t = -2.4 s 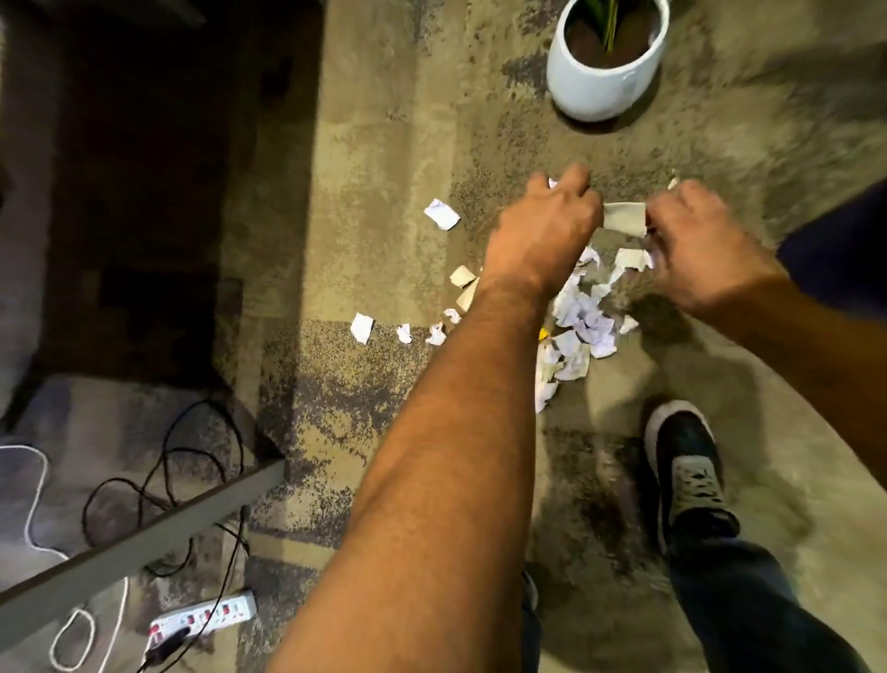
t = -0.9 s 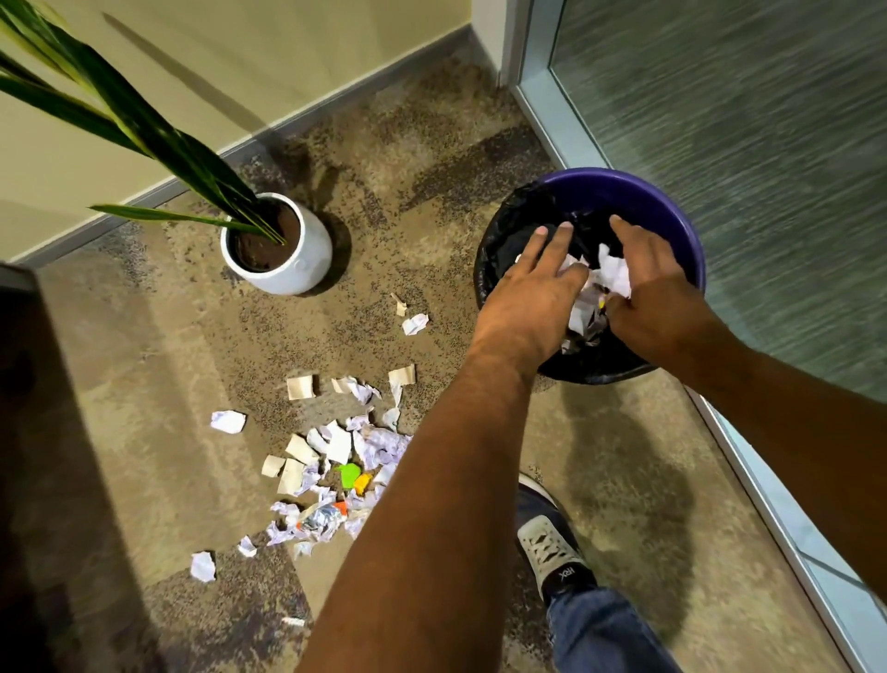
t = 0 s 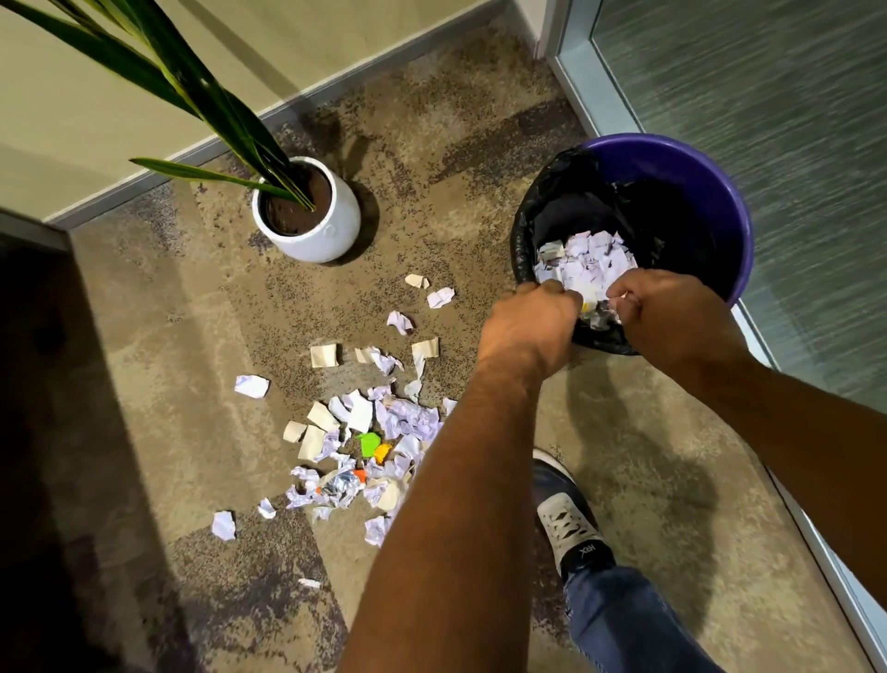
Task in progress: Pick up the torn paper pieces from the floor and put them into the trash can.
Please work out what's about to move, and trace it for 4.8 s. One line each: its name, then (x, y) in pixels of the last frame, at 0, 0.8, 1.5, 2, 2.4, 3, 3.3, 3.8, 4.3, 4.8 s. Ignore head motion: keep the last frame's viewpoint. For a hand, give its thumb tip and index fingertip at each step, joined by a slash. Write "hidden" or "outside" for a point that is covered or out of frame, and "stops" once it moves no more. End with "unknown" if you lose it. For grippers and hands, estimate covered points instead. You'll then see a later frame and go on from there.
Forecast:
small bunch of torn paper: (377, 359) (377, 359) (377, 357) (387, 367) (389, 365) (429, 342) (508, 276) (622, 235) hidden hidden
white and beige paper scraps: (423, 350) (423, 350) (423, 350) (415, 361) (417, 373) (467, 349) (556, 301) (689, 223) hidden hidden
left hand: (543, 338)/(562, 310) (383, 417)/(376, 371) (390, 384)/(374, 337) (392, 388)/(390, 368) (396, 386)/(394, 374) (422, 348)/(425, 333) (501, 288)/(501, 264) (633, 256)/(630, 222) (653, 255)/(657, 192) (515, 327)/(509, 319)
right hand: (622, 299)/(611, 297) (455, 372)/(428, 329) (435, 366)/(377, 326) (432, 373)/(417, 366) (427, 378)/(423, 378) (470, 354)/(472, 350) (566, 301)/(571, 296) (686, 248)/(675, 228) (699, 260)/(694, 215) (579, 313)/(560, 302)

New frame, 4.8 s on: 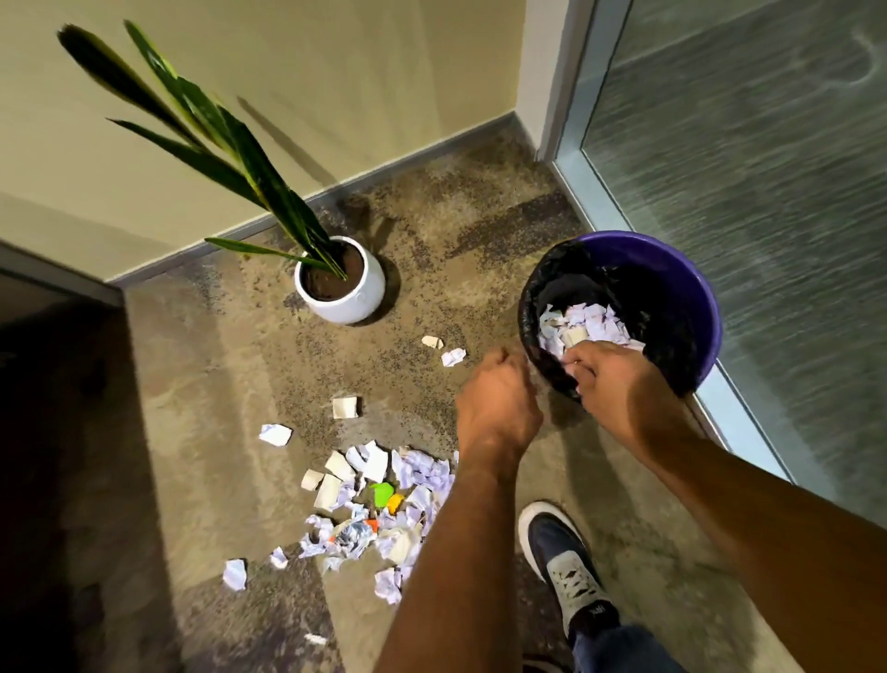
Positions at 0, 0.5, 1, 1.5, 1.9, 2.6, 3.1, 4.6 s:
bunch of crumpled white paper: (421, 470) (430, 469) (438, 468) (446, 467) (448, 459) (449, 455) (450, 436) (562, 331)
pair of crumpled beige and white scraps: (445, 351) (445, 351) (445, 351) (444, 357) (435, 351) (461, 396) (462, 407) hidden
left hand: (525, 387)/(520, 380) (430, 474)/(401, 422) (446, 456)/(415, 409) (460, 490)/(436, 441) (458, 473)/(442, 441) (454, 469)/(431, 442) (454, 455)/(430, 421) (526, 363)/(535, 336)
right hand: (576, 376)/(561, 367) (481, 430)/(455, 382) (470, 383)/(430, 355) (464, 377)/(416, 345) (449, 390)/(433, 356) (465, 395)/(457, 392) (460, 405)/(457, 408) (574, 327)/(573, 331)

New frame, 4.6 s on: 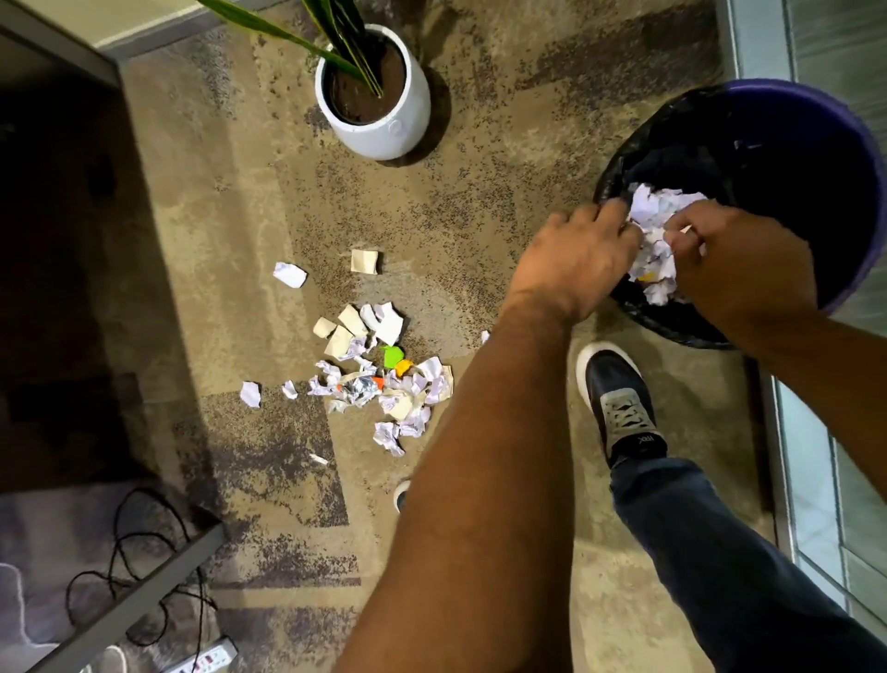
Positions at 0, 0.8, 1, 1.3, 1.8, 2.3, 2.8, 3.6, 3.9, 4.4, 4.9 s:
orange foil wrapper with paper scraps: (360, 387) (360, 387) (360, 387) (360, 387) (370, 383) (374, 380) (384, 334) (595, 163) (682, 166) (675, 235) (675, 235)
bunch of white paper scraps: (432, 377) (432, 377) (432, 377) (432, 377) (427, 379) (445, 378) (434, 355) (653, 207) (783, 195) hidden hidden
left hand: (590, 264)/(613, 229) (414, 405)/(387, 368) (442, 415)/(403, 376) (421, 420)/(412, 394) (413, 402)/(396, 379) (394, 403)/(394, 381) (370, 385)/(372, 353) (587, 225)/(599, 182) (732, 239)/(748, 149) (639, 271)/(656, 223) (477, 327)/(472, 290)
right hand: (674, 228)/(669, 232) (476, 356)/(468, 338) (478, 369)/(469, 338) (473, 358)/(470, 339) (415, 402)/(418, 366) (447, 383)/(436, 387) (434, 364)/(423, 364) (658, 216)/(652, 193) (806, 200)/(800, 165) (749, 203)/(727, 202) (509, 280)/(500, 279)

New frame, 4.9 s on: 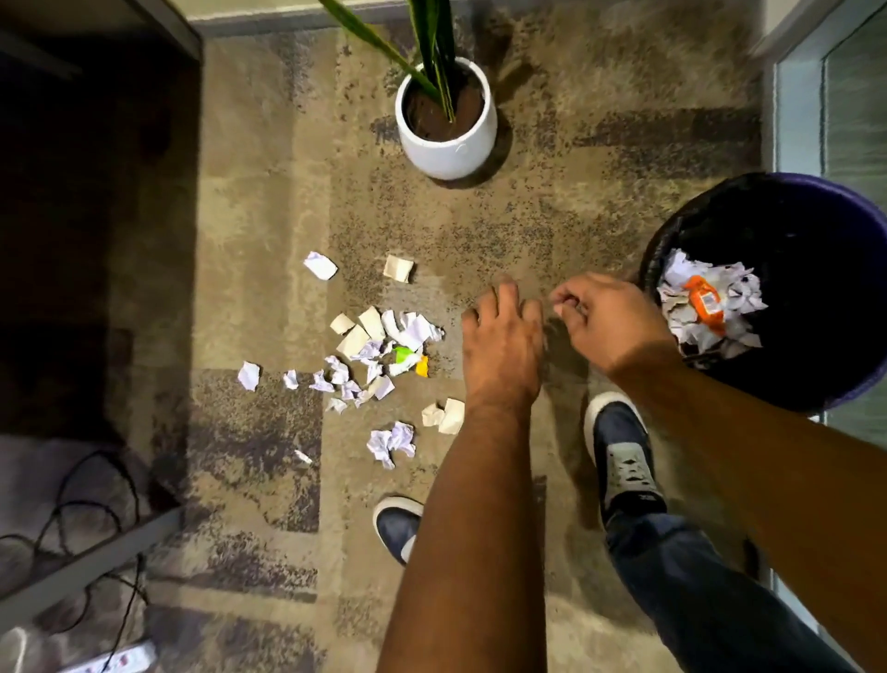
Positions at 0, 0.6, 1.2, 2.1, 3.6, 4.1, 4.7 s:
crumpled white paper pieces: (391, 443) (398, 436) (405, 429) (370, 443) (356, 435) hidden hidden
bunch of beige paper scraps: (445, 416) (445, 416) (432, 425) (366, 412) (398, 443) (393, 392) (482, 318)
left hand: (523, 343)/(524, 307) (385, 459)/(372, 415) (412, 457)/(397, 424) (317, 454)/(309, 453) (358, 457)/(344, 440) (344, 415)/(341, 383) (453, 311)/(454, 278)
right hand: (564, 304)/(555, 302) (437, 410)/(425, 380) (439, 448)/(424, 410) (362, 416)/(355, 412) (423, 463)/(408, 459) (399, 420)/(383, 407) (487, 337)/(478, 338)

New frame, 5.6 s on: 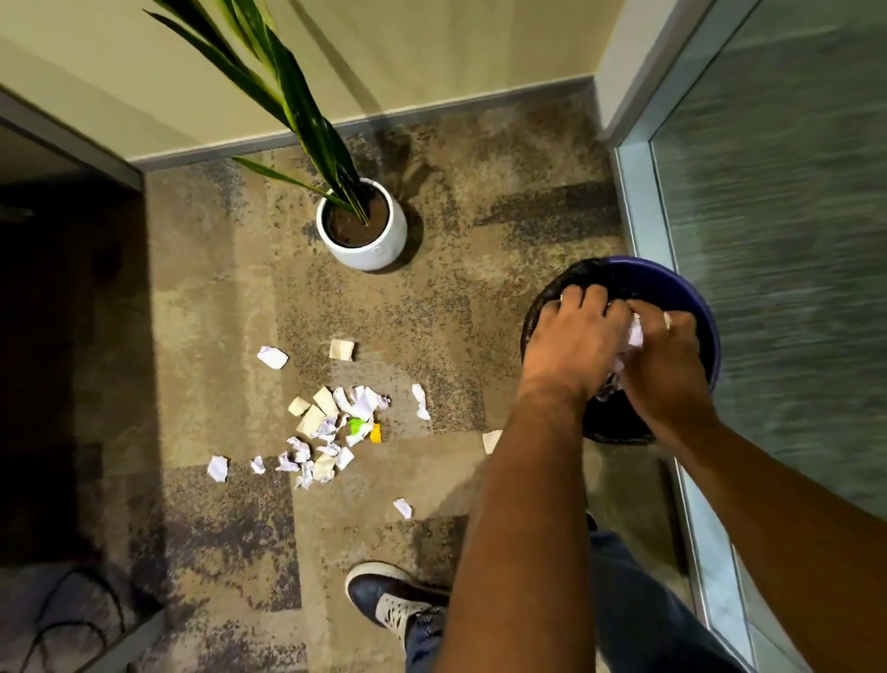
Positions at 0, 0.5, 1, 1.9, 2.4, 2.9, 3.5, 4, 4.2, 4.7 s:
green and orange paper scraps: (362, 429) (362, 429) (362, 429) (362, 429) (362, 429) (362, 429) (362, 429) (361, 427) (361, 426) (386, 441)
flat beige paper piece: (492, 441) (492, 441) (492, 441) (492, 441) (492, 441) (468, 438) (437, 433) (446, 440) (449, 443) (463, 481)
white paper strip: (420, 401) (420, 401) (420, 401) (420, 401) (420, 401) (420, 401) (420, 399) (418, 399) (420, 408) (436, 433)
left hand: (599, 342)/(612, 311) (563, 370)/(582, 323) (422, 485)/(438, 446) (390, 558)/(390, 523) (401, 496)/(388, 466) (409, 512)/(400, 481) (377, 466)/(376, 451) (386, 428)/(364, 423) (371, 436)/(370, 430) (398, 448)/(395, 440)
right hand: (627, 338)/(622, 308) (610, 358)/(603, 348) (517, 471)/(504, 461) (504, 525)/(495, 494) (489, 466)/(478, 434) (480, 450)/(472, 436) (408, 406)/(424, 394) (425, 407)/(426, 396) (427, 415)/(425, 405) (438, 440)/(446, 440)

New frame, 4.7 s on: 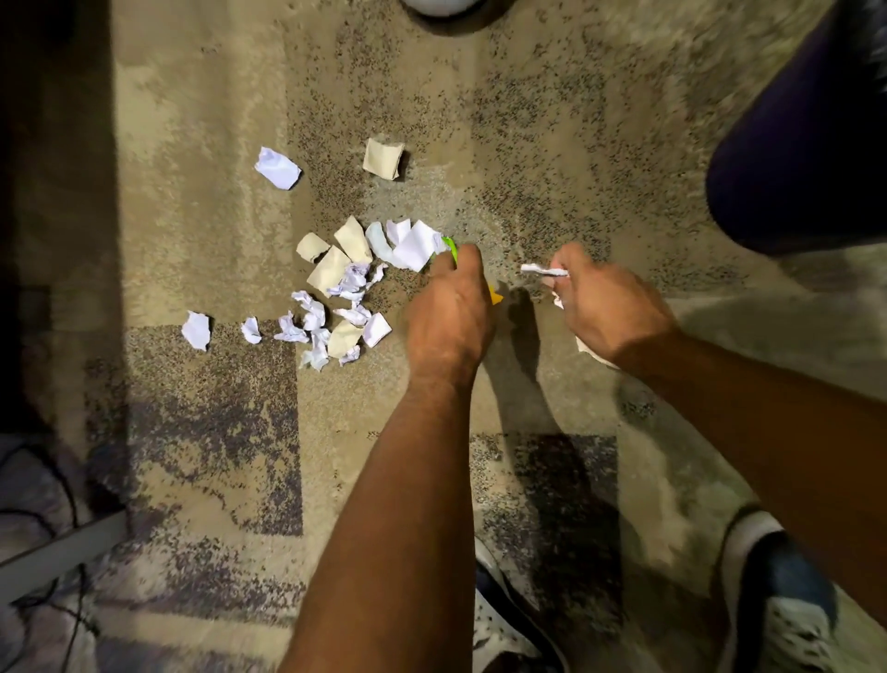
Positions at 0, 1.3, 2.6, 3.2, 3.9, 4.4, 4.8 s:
green and orange paper scraps: (457, 261) (857, 102) stops
bunch of beige and white torn paper: (344, 264) (344, 264) (344, 264) (344, 264) (347, 279) (352, 296) (355, 257)
left hand: (480, 273)/(474, 263) outside (245, 322)/(162, 183) (316, 341)/(262, 255) (364, 336)/(332, 287) (326, 340)/(333, 309) (316, 302)/(331, 260)
right hand: (556, 270)/(570, 273) outside (391, 260)/(367, 177) (370, 308)/(347, 212) (336, 302)/(334, 249) (377, 300)/(363, 294) (385, 280)/(367, 269)

